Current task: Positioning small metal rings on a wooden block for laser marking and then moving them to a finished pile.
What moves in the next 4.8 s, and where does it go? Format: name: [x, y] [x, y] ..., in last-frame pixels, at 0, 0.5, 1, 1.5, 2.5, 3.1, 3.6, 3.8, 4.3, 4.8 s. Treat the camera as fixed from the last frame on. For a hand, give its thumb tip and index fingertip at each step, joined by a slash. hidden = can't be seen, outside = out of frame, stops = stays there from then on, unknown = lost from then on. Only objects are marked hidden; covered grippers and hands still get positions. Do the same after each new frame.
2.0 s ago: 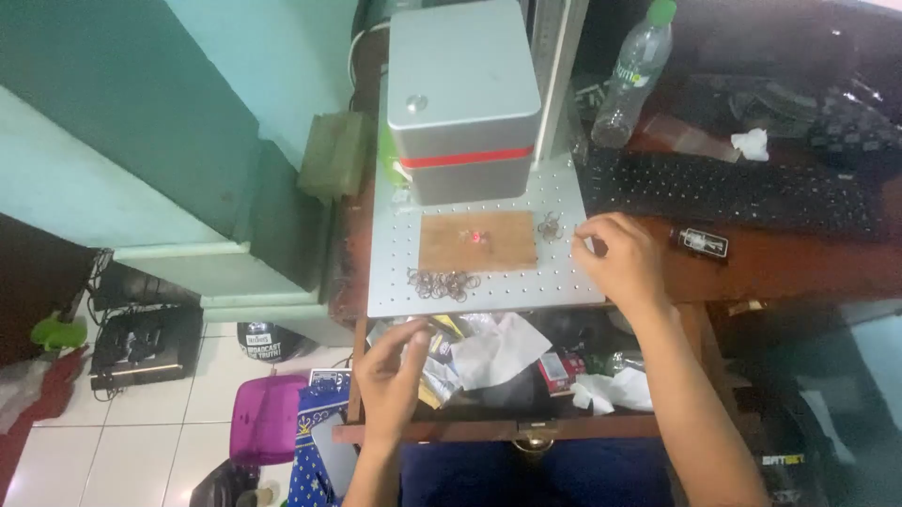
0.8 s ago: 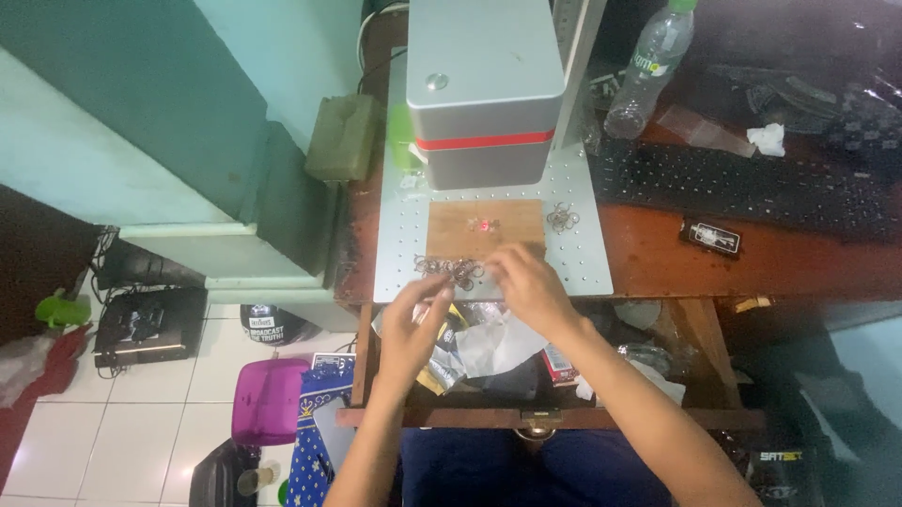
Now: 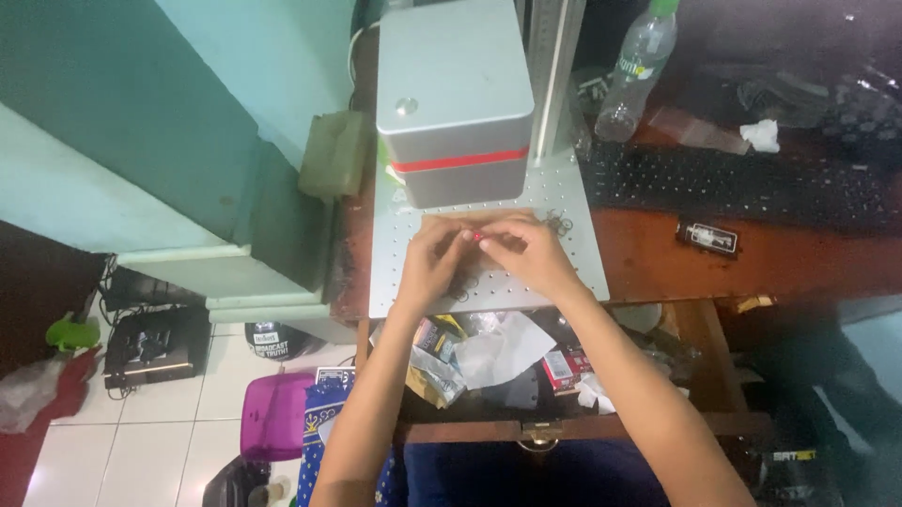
small metal ring: [475, 235] [477, 237] [475, 243] [482, 236] [479, 262] [495, 346] [495, 357] [490, 315] [473, 239] [476, 236]
left hand: [471, 233]/[475, 227] [472, 234]/[477, 233] [479, 235]/[477, 240] [477, 239]/[477, 235] [476, 258]/[477, 254] [484, 341]/[489, 335] [481, 357]/[486, 338] [482, 318]/[483, 319] [473, 240]/[470, 233] [467, 237]/[468, 232]
right hand: [483, 244]/[483, 230] [482, 243]/[481, 235] [481, 245]/[477, 243] [491, 241]/[492, 234] [482, 256]/[482, 254] [499, 333]/[493, 337] [503, 358]/[505, 350] [497, 313]/[493, 315] [482, 244]/[478, 236] [483, 235]/[484, 230]

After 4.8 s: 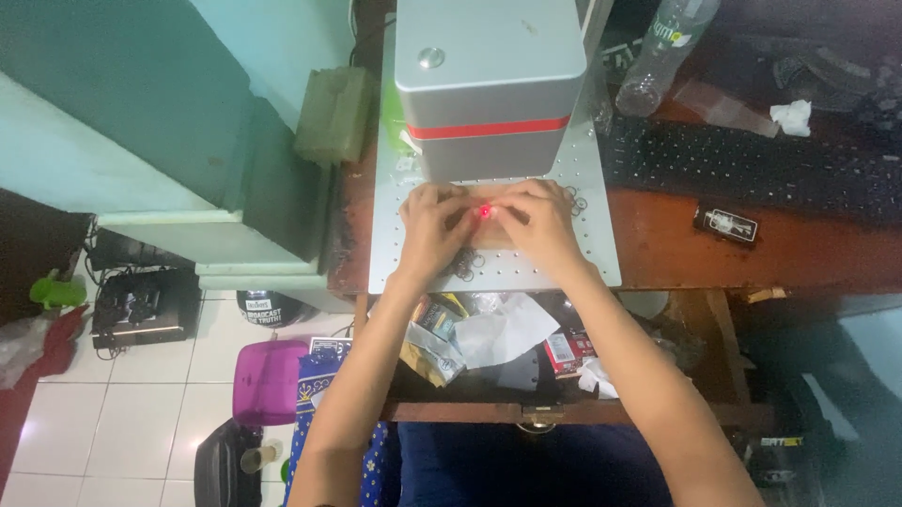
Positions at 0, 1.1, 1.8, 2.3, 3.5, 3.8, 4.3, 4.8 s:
small metal ring: hidden hidden hidden hidden [476, 272] [493, 289] [496, 220] [494, 217]
left hand: [476, 213]/[477, 207] [477, 216]/[478, 209] [477, 216]/[478, 209] [477, 218]/[476, 209] [479, 213]/[476, 209] [477, 213]/[475, 207] [489, 213]/[491, 209] [492, 220]/[496, 210]
right hand: [493, 211]/[494, 206] [493, 212]/[492, 205] [493, 213]/[493, 207] [494, 213]/[496, 207] [483, 281]/[476, 276] [497, 292]/[494, 292] [502, 225]/[506, 219] [503, 218]/[502, 209]

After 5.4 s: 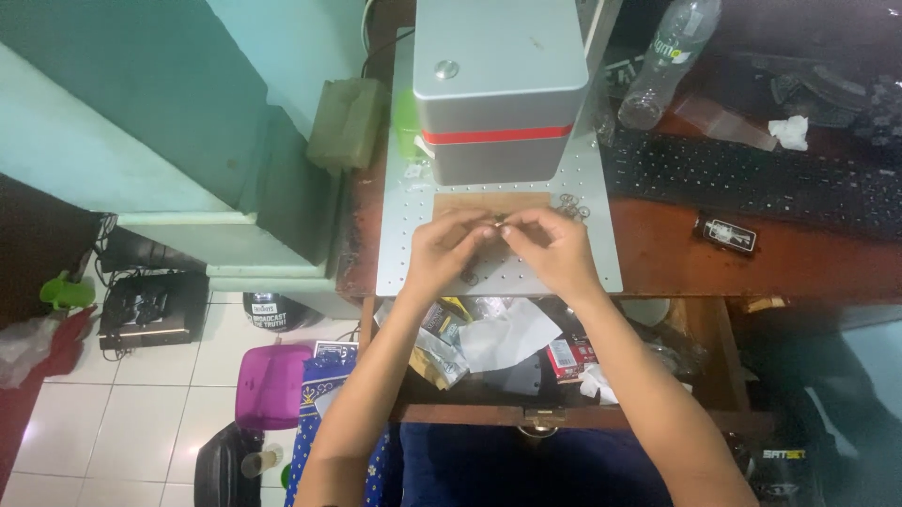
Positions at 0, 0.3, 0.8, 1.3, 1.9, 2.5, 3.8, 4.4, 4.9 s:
small metal ring: [498, 225] [497, 227] [502, 224] [497, 232] [526, 341] [538, 349] [535, 359] [538, 384] [539, 387]
left hand: [496, 231]/[490, 210] [498, 235]/[494, 210] [500, 236]/[496, 211] [494, 237]/[496, 228] [513, 337]/[518, 344] [529, 351]/[530, 341] [523, 355]/[527, 352] [529, 377]/[535, 373] [535, 377]/[541, 373]
right hand: [504, 231]/[507, 219] [503, 230]/[505, 223] [508, 225]/[509, 218] [505, 232]/[504, 225] [535, 350]/[533, 345] [544, 350]/[544, 345] [552, 362]/[549, 351] [559, 390]/[555, 378] [560, 402]/[555, 386]

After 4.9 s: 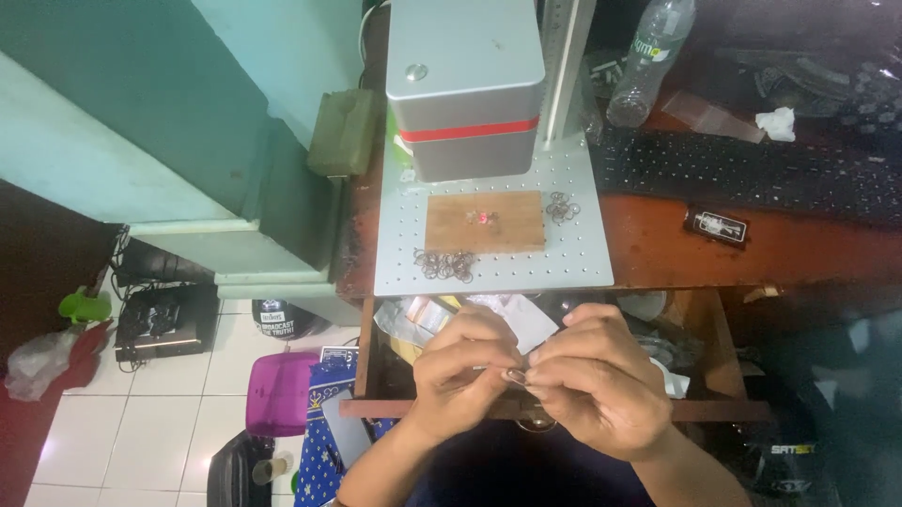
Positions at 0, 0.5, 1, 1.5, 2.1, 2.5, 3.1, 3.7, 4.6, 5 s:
small metal ring: [516, 376] [505, 346] [491, 264] [478, 229] [483, 216] stops
left hand: [512, 367]/[519, 364] [487, 345]/[493, 338] [484, 261]/[483, 257] [476, 222]/[477, 218] [478, 220]/[479, 212] [476, 222]/[479, 215] [477, 221]/[478, 218] [475, 224]/[478, 219] [477, 226]/[479, 220] [480, 218]/[483, 214]
right hand: [535, 389]/[532, 375] [512, 353]/[517, 353] [494, 276]/[492, 260] [476, 232]/[480, 225] [491, 218]/[490, 215] stops

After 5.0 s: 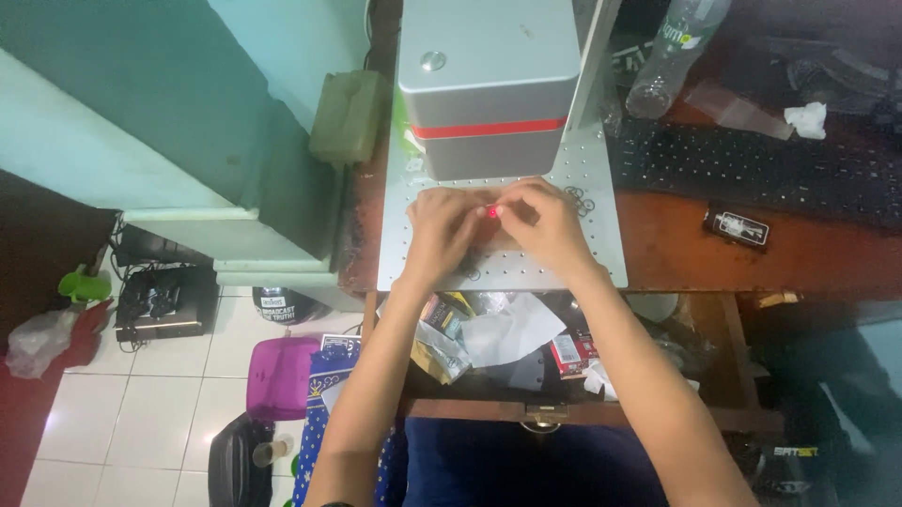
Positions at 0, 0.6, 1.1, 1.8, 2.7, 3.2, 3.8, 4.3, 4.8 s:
small metal ring: [492, 211] [507, 324] [519, 378] [528, 401] [514, 351] [580, 206] hidden hidden hidden
left hand: [489, 210]/[492, 206] [505, 327]/[506, 323] [511, 374]/[512, 372] [514, 402]/[520, 394] [509, 351]/[513, 356] [457, 288]/[461, 279] [451, 270]/[451, 263] [448, 274]/[453, 265] [454, 277]/[439, 243]
right hand: [499, 211]/[499, 206] [513, 325]/[506, 320] [532, 382]/[527, 369] [538, 399]/[533, 388] [522, 353]/[522, 349] [588, 207]/[588, 200] [472, 277]/[467, 263] [470, 272]/[475, 266] [466, 255]/[466, 249]

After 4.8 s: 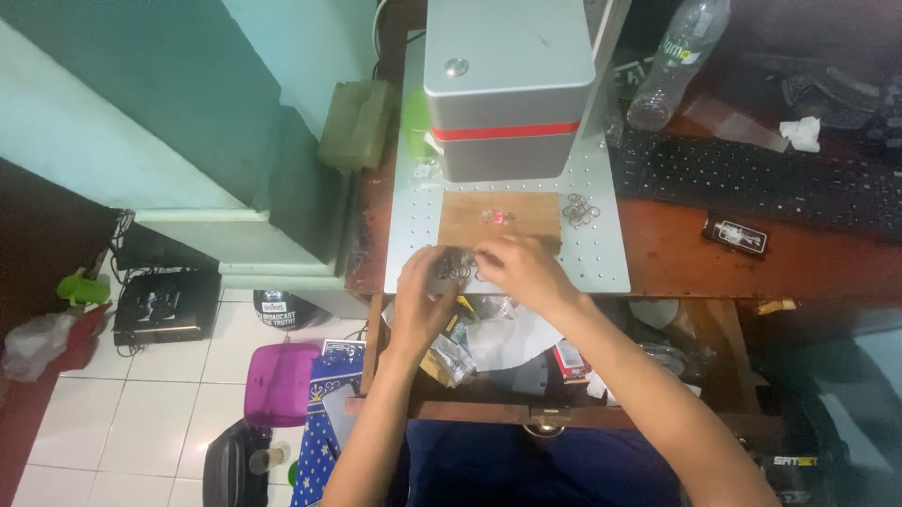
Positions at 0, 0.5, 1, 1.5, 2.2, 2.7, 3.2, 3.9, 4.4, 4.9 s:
small metal ring: hidden hidden [480, 209] [503, 227] [523, 309] [543, 380] [557, 392] [551, 383] [549, 395] [548, 397]
small clump of metal rings: [472, 255] [463, 221] hidden hidden [475, 216] stops
left hand: [464, 281]/[450, 247] [461, 278]/[448, 249] [476, 216]/[479, 197] [506, 238]/[503, 220] [522, 312]/[524, 312] [529, 372]/[541, 362] [543, 392]/[549, 378] [538, 381]/[547, 368] [549, 391]/[558, 379] [556, 386]/[565, 381]
right hand: [476, 260]/[476, 254] [467, 229]/[462, 215] [480, 215]/[481, 204] [507, 224]/[506, 213] [531, 314]/[531, 308] [565, 389]/[563, 373] [571, 384]/[569, 373] [569, 390]/[570, 377] [568, 408]/[565, 394] [565, 411]/[560, 393]

